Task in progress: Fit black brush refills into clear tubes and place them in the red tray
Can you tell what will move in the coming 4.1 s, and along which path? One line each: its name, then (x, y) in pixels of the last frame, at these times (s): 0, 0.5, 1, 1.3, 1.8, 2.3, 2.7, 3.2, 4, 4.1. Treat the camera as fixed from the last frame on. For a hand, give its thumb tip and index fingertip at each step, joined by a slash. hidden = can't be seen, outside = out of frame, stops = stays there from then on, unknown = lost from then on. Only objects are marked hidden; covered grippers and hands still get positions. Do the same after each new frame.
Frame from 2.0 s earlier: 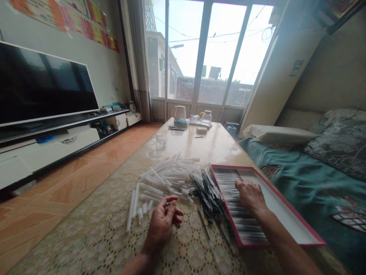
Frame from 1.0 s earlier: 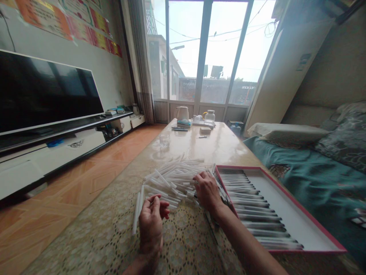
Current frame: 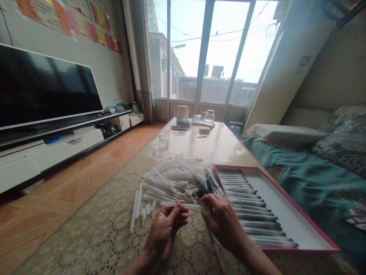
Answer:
clear plastic tube: (181, 205) (177, 204) (163, 202) (170, 203) (173, 200) (176, 203) (178, 204) (179, 206) stops
thin black refill: hidden (204, 190) (196, 206) (190, 208) hidden hidden hidden hidden hidden hidden
left hand: (182, 204)/(183, 204) (180, 203)/(180, 203) (164, 197)/(166, 201) (171, 198)/(172, 202) (171, 202)/(173, 200) (175, 203)/(177, 203) (179, 203)/(179, 203) (182, 205)/(182, 205) stops
right hand: (208, 206)/(203, 206) (209, 195)/(208, 199) (208, 213)/(206, 217) (205, 213)/(202, 216) (217, 203)/(219, 211) (218, 222)/(212, 227) (205, 208)/(204, 209) (199, 213)/(202, 214) (203, 209)/(203, 226) (205, 208)/(201, 223)

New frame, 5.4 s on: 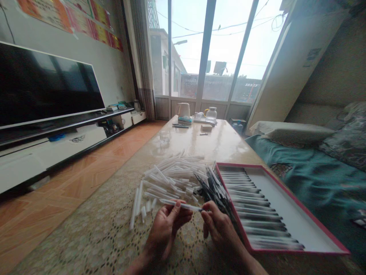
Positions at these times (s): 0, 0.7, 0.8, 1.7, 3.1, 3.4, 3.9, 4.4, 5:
clear plastic tube: (181, 205) (182, 206) (181, 206) (181, 208) (194, 208) (194, 210) (191, 207) (191, 207) (193, 216)
small clear cap: hidden hidden hidden hidden hidden (160, 194) (168, 202) (171, 203) (181, 213)
left hand: (183, 202)/(185, 204) (185, 204)/(186, 205) (184, 203)/(186, 204) (190, 209)/(191, 210) (157, 207)/(164, 206) (165, 198)/(167, 195) (175, 198)/(172, 203) (176, 199)/(173, 204) (186, 209)/(182, 213)
right hand: (202, 211)/(203, 217) (203, 211)/(206, 226) (203, 211)/(203, 222) (200, 216)/(197, 218) (209, 212)/(203, 215) (210, 212)/(205, 217) (210, 210)/(205, 213) (210, 209)/(205, 211) (203, 222)/(202, 227)

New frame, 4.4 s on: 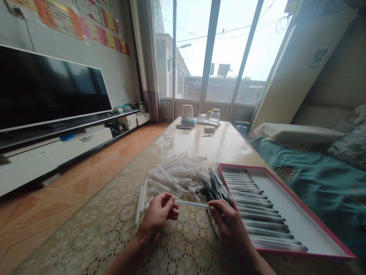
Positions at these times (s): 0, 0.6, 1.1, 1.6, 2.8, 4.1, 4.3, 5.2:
clear plastic tube: (194, 204) (195, 214) (198, 216) (197, 216) (238, 178) hidden hidden hidden
small clear cap: (174, 200) (184, 210) hidden hidden hidden hidden hidden hidden
left hand: (179, 196)/(176, 201) (188, 206)/(185, 210) (192, 209)/(188, 215) (190, 206)/(187, 213) (180, 197)/(180, 197) (172, 194)/(173, 192) (152, 191)/(154, 183) unknown
right hand: (212, 207)/(207, 209) (205, 220)/(204, 224) (206, 220)/(207, 230) (204, 220)/(202, 223) (245, 181)/(240, 181) (214, 199)/(214, 205) (215, 208)/(217, 217) (218, 207)/(218, 215)

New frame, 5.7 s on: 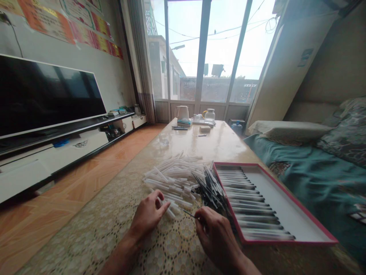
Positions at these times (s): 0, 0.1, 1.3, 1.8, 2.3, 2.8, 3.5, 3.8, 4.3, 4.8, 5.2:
clear plastic tube: (165, 207) (164, 209) (159, 201) (165, 200) (171, 207) (176, 211) (172, 210) (174, 211) stops
thin black refill: (193, 216) (192, 216) (194, 212) (193, 213) (195, 214) (197, 206) hidden hidden hidden hidden hidden
left hand: (168, 203)/(165, 202) (169, 204)/(165, 203) (163, 199)/(161, 193) (164, 195)/(163, 200) (173, 205)/(171, 207) (176, 211)/(176, 209) (172, 209)/(173, 210) (176, 209)/(177, 212) (177, 208)/(178, 212) (179, 210)/(178, 212) (179, 209)/(177, 209)
right hand: (200, 220)/(197, 224) (200, 220)/(197, 224) (201, 218)/(197, 219) (201, 220)/(198, 220) (206, 209)/(206, 216) (214, 200)/(212, 207) (210, 207)/(206, 209) (199, 212)/(198, 212) (196, 213)/(197, 214) (199, 209)/(201, 222) (200, 208)/(202, 225)

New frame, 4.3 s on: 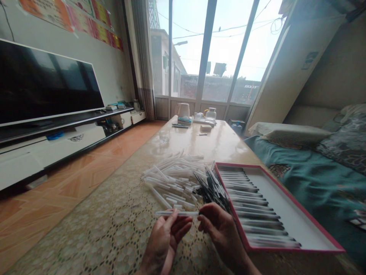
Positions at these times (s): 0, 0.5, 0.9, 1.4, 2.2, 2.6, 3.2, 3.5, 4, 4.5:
clear plastic tube: (177, 214) (179, 215) (179, 213) (178, 212) (178, 212) (178, 212) (181, 213) (181, 211) (195, 200) (195, 201)
left hand: (178, 211)/(180, 214) (180, 212)/(179, 214) (181, 211)/(179, 211) (182, 211)/(179, 211) (181, 210)/(179, 210) (182, 210)/(178, 210) (184, 209)/(182, 212) (189, 210)/(184, 213) (179, 206)/(180, 205) (176, 214)/(183, 213)
right hand: (200, 217)/(200, 218) (202, 213)/(203, 226) (204, 212)/(205, 229) (202, 215)/(202, 224) (201, 215)/(202, 224) (202, 214)/(202, 225) (202, 213)/(203, 227) (196, 221)/(191, 217) (207, 211)/(201, 214) (208, 214)/(203, 215)

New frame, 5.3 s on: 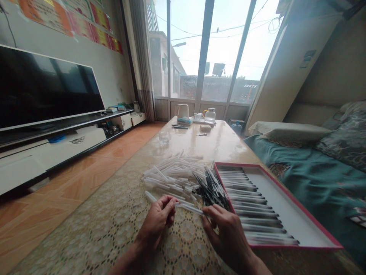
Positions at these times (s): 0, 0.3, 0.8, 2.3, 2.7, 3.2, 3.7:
clear plastic tube: (190, 209) (192, 211) (194, 215) (241, 183) hidden hidden hidden
clear plastic tube: hidden hidden hidden hidden hidden (214, 174) (198, 208)
left hand: (179, 199)/(178, 203) (182, 201)/(181, 207) (187, 207)/(185, 212) (185, 204)/(185, 204) (175, 198)/(174, 198) (173, 197)/(173, 199) (186, 208)/(189, 203)
right hand: (205, 218)/(202, 219) (205, 217)/(201, 218) (203, 219)/(205, 226) (247, 187)/(243, 187) (224, 179)/(223, 180) (220, 177)/(220, 177) (213, 201)/(212, 203)

